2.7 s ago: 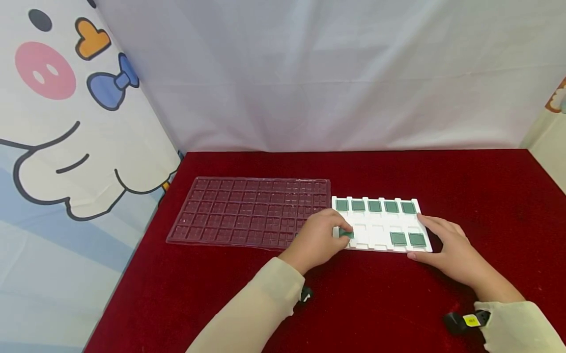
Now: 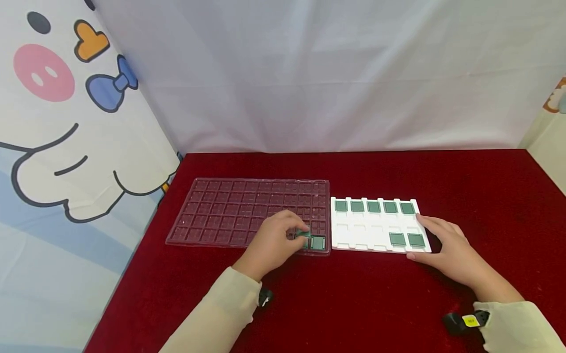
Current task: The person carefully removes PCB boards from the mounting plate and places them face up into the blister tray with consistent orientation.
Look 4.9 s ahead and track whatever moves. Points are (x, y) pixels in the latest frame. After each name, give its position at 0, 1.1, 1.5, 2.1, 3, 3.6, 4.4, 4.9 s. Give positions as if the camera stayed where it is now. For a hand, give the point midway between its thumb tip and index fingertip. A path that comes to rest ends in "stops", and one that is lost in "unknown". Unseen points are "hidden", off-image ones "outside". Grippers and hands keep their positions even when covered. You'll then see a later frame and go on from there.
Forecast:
small green square PCB: (302, 235) (287, 237) (284, 238) (283, 238) (287, 235) (284, 238) stops
left hand: (303, 232) (288, 235) (286, 235) (284, 236) (288, 232) (285, 237) stops

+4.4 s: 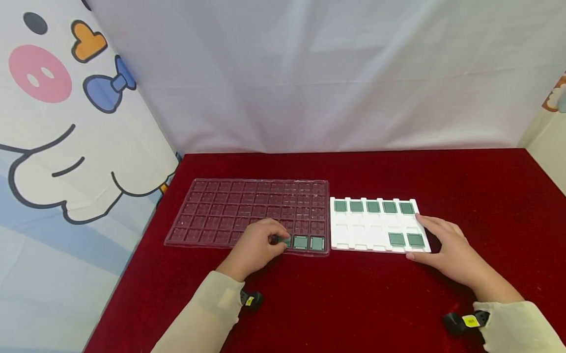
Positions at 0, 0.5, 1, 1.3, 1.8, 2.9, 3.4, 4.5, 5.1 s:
left hand: (285, 238) (287, 238) (295, 236) (308, 233) (330, 234) (361, 238) (374, 242) (395, 238) (395, 239)

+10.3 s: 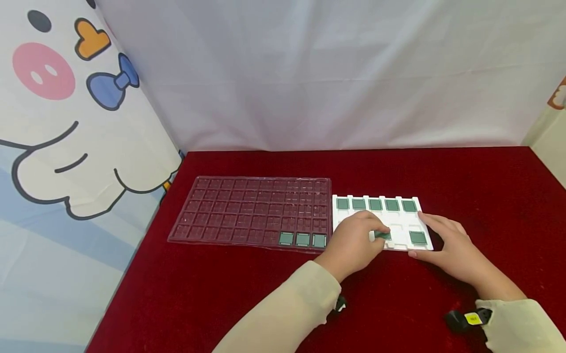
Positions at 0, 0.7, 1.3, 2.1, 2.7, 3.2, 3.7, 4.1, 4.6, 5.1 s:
small green square PCB: (382, 235) (369, 236) (356, 235) (340, 234) (327, 235) (314, 231) (298, 229) (288, 226) (276, 225) (270, 226)
left hand: (376, 231) (364, 233) (352, 232) (338, 232) (324, 231) (312, 229) (297, 227) (288, 224) (276, 224) (270, 225)

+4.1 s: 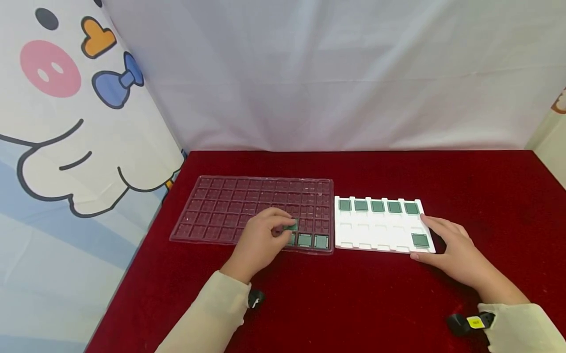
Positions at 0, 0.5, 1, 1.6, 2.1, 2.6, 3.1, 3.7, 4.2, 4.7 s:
small green square PCB: (290, 227) (278, 226) (272, 226) (266, 231) (266, 236) (269, 235) stops
left hand: (290, 225) (278, 224) (272, 225) (267, 230) (267, 233) (268, 233) (272, 235) stops

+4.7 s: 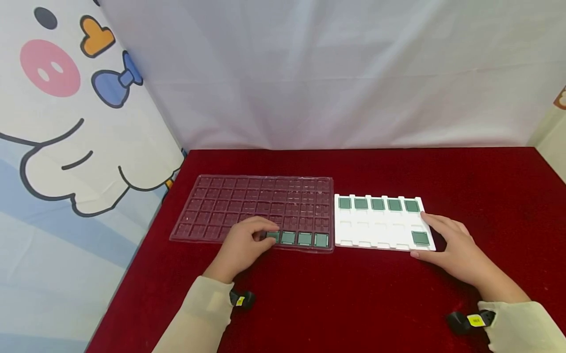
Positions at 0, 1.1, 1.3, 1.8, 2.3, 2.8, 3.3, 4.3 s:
left hand: (275, 231) (297, 230) (304, 233) (316, 239) (329, 241) (340, 243) (350, 242) (370, 241)

